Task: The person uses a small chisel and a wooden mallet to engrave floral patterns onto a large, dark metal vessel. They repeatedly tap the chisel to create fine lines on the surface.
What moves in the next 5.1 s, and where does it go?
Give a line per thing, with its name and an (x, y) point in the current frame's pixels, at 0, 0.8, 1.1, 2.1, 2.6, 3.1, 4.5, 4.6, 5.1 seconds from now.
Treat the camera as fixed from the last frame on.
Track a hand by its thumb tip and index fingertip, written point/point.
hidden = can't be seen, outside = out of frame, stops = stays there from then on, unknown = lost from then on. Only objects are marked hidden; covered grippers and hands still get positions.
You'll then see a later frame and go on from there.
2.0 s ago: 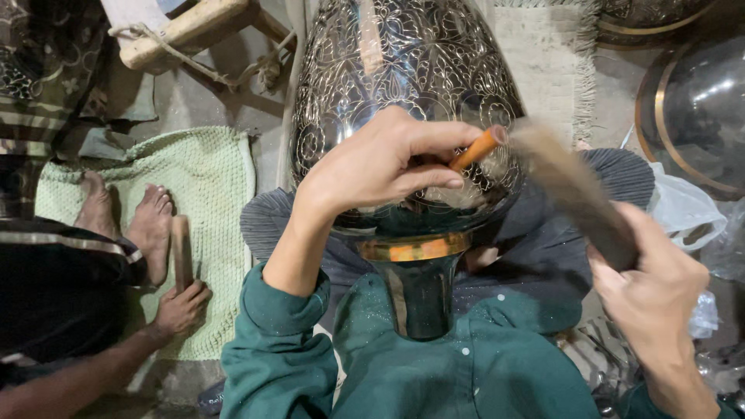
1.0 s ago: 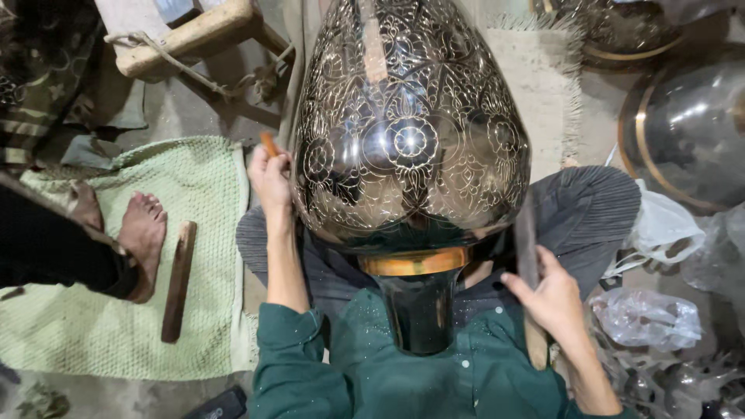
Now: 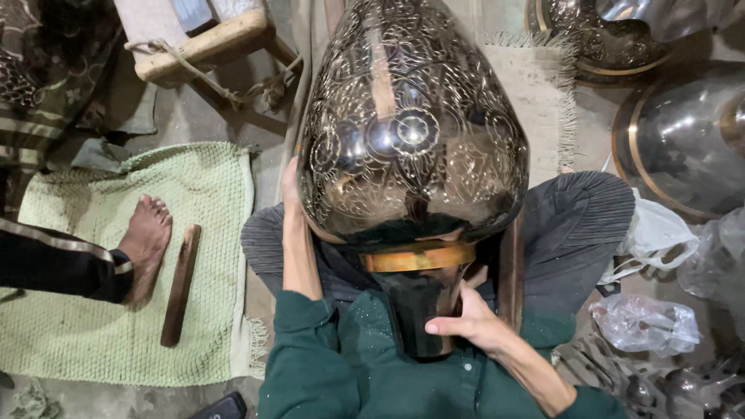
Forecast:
small orange-handled chisel: hidden hidden hidden (242, 177) (344, 169) (407, 130) (364, 141) (392, 140) (439, 119)
flat wooden mallet stick: (511, 277) (511, 277) (511, 277) (511, 277) (502, 288) (587, 227) (565, 216) (572, 205) (574, 142)
left hand: (300, 154)/(315, 150) (296, 153)/(310, 152) (301, 150)/(315, 146) (256, 179)/(255, 174) (374, 189)/(358, 163) (435, 158)/(419, 118) (396, 169)/(376, 134) (418, 164)/(399, 122) (454, 148)/(440, 87)
right hand: (430, 328)/(428, 275) (515, 218)/(534, 187) (542, 155)/(522, 128) (529, 205)/(523, 197) (490, 267)/(516, 234) (538, 262)/(543, 249) (530, 250)/(540, 239) (537, 243)/(551, 226) (590, 210)/(593, 152)

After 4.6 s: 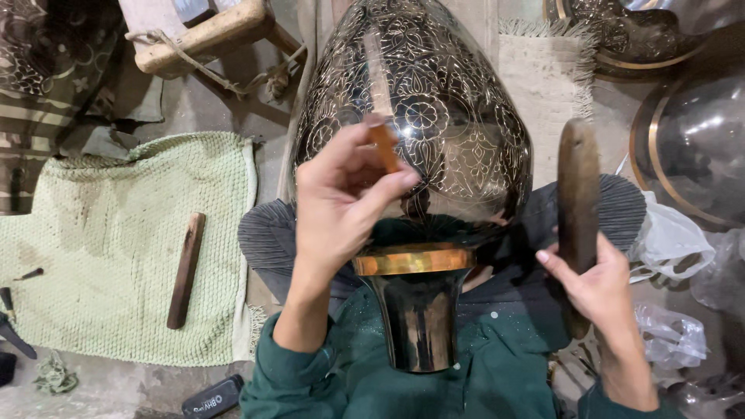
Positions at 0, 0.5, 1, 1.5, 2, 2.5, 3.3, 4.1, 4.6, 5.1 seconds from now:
small orange-handled chisel: (385, 148) (436, 128) (449, 135) (465, 147) (516, 183) (522, 173) (514, 174) (422, 151) (434, 131) (451, 131)
flat wooden mallet stick: (577, 223) (578, 163) (674, 61) (608, 157) (673, 213) (571, 237) (606, 211) (573, 62) (579, 128) (667, 59)
left hand: (412, 174)/(394, 130) (451, 159)/(437, 95) (450, 165)/(451, 102) (460, 168)/(472, 115) (487, 208)/(534, 169) (492, 205)/(547, 161) (502, 204)/(539, 164) (436, 170)/(421, 124) (450, 158)/(438, 103) (454, 160)/(453, 103)
right hand: (544, 254)/(560, 236) (601, 225)/(608, 163) (640, 161)/(645, 145) (660, 185)/(671, 170) (603, 252)/(643, 225) (565, 277)/(591, 230) (596, 260)/(631, 215) (631, 158)/(630, 100) (650, 167)/(615, 95) (633, 152)/(617, 82)

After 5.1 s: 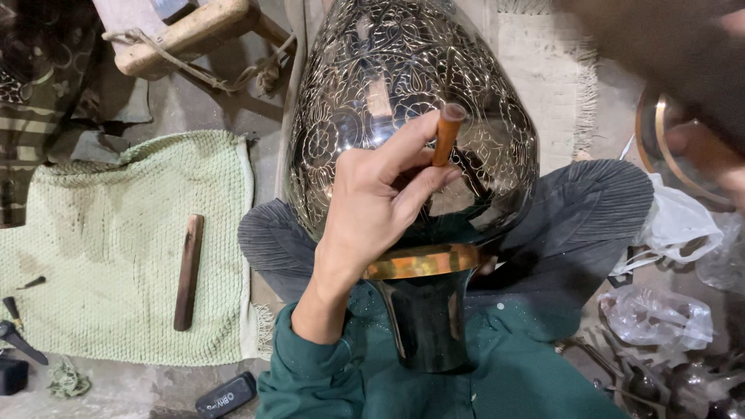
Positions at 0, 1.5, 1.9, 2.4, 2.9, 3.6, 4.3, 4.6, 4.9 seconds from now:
small orange-handled chisel: (446, 137) (411, 180) (417, 159) (453, 146) (522, 181) (511, 161) (437, 136) (439, 139) (432, 152)
flat wooden mallet stick: (675, 58) (515, 115) (552, 116) (628, 70) (636, 216) (627, 200) (609, 138) (608, 57) (585, 115)
left hand: (450, 167)/(447, 109) (435, 181)/(411, 177) (440, 173)/(415, 134) (452, 173)/(453, 121) (497, 214)/(531, 174) (488, 194)/(517, 159) (449, 167)/(439, 112) (447, 167)/(438, 122) (440, 171)/(430, 130)
right hand: (638, 147)/(620, 75) (622, 134)/(592, 72) (631, 135)/(595, 62) (618, 156)/(620, 105) (629, 249)/(656, 222) (628, 234)/(667, 199) (664, 193)/(639, 120) (659, 180)/(630, 109) (657, 165)/(623, 93)

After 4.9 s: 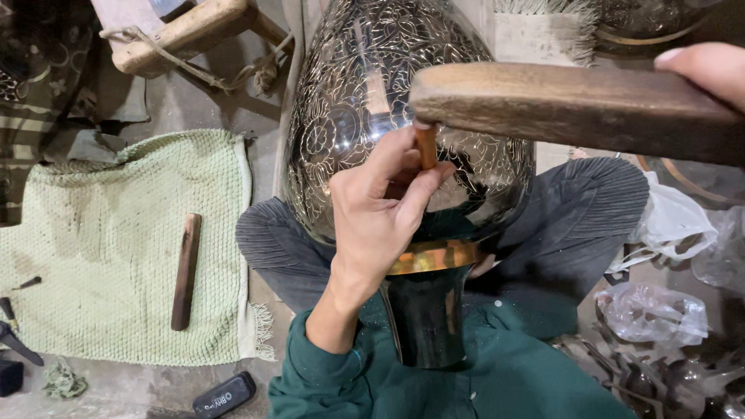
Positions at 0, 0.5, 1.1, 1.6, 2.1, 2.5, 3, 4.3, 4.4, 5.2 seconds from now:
small orange-handled chisel: (427, 147) (405, 169) (457, 156) (473, 158) (469, 159) (471, 164) (478, 172) (469, 207) (465, 214) (459, 148)
flat wooden mallet stick: (582, 109) (572, 115) (596, 123) (619, 138) (644, 132) (613, 145) (729, 118) (684, 199) (605, 207) (670, 144)
left hand: (436, 167)/(426, 125) (433, 180)/(396, 146) (449, 177)/(452, 121) (467, 186)/(481, 134) (460, 187)/(471, 140) (464, 192)/(474, 147) (465, 198)/(483, 160) (448, 220)/(466, 196) (458, 225)/(477, 199) (456, 185)/(475, 122)
right hand: (654, 159)/(620, 86) (650, 138)/(614, 80) (650, 160)/(637, 108) (649, 175)/(647, 132) (645, 178)/(645, 142) (670, 185)/(673, 159) (677, 195)/(678, 172) (660, 230)/(671, 190) (656, 230)/(665, 184) (631, 224)/(644, 161)

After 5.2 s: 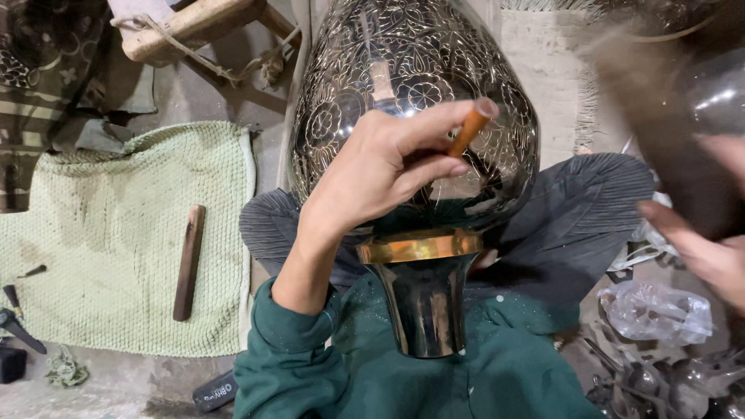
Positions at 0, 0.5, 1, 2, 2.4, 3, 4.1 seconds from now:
small orange-handled chisel: (469, 130) (484, 133) (449, 131) (435, 150) (431, 155) (435, 166) (442, 198)
flat wooden mallet stick: (675, 134) (701, 113) (653, 74) (598, 118) (616, 80) (591, 116) (571, 182)
left hand: (465, 169)/(486, 104) (472, 171)/(493, 114) (448, 161)/(450, 105) (442, 169)/(440, 131) (437, 172)/(433, 130) (442, 181)/(442, 148) (453, 202)/(447, 191)
right hand: (637, 215)/(650, 151) (675, 186)/(686, 147) (677, 148)/(672, 96) (693, 151)/(662, 88) (702, 156)/(658, 88) (699, 164)/(659, 97) (682, 195)/(669, 144)

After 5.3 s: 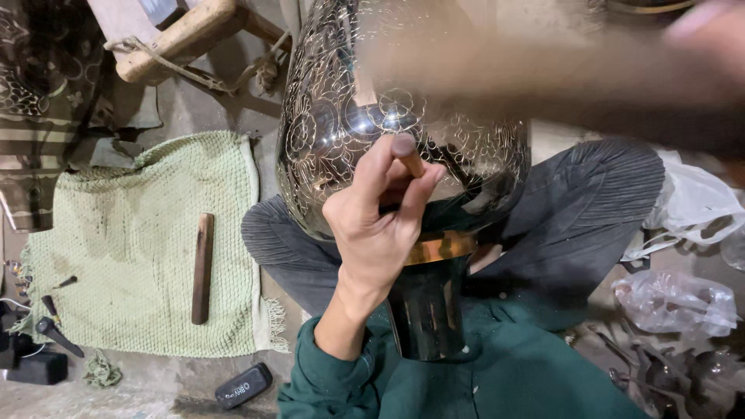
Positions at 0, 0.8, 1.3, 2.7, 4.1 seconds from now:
small orange-handled chisel: (411, 157) (487, 148) (514, 188) (464, 142) (404, 163)
flat wooden mallet stick: (565, 81) (661, 160) (668, 234) (696, 96) (535, 109)
left hand: (434, 168)/(403, 131) (473, 185)/(491, 130) (484, 211)/(527, 175) (455, 173)/(464, 122) (433, 167)/(409, 154)
right hand: (655, 136)/(642, 64) (674, 213)/(689, 159) (601, 248)/(661, 230) (655, 186)/(672, 122) (687, 121)/(644, 71)

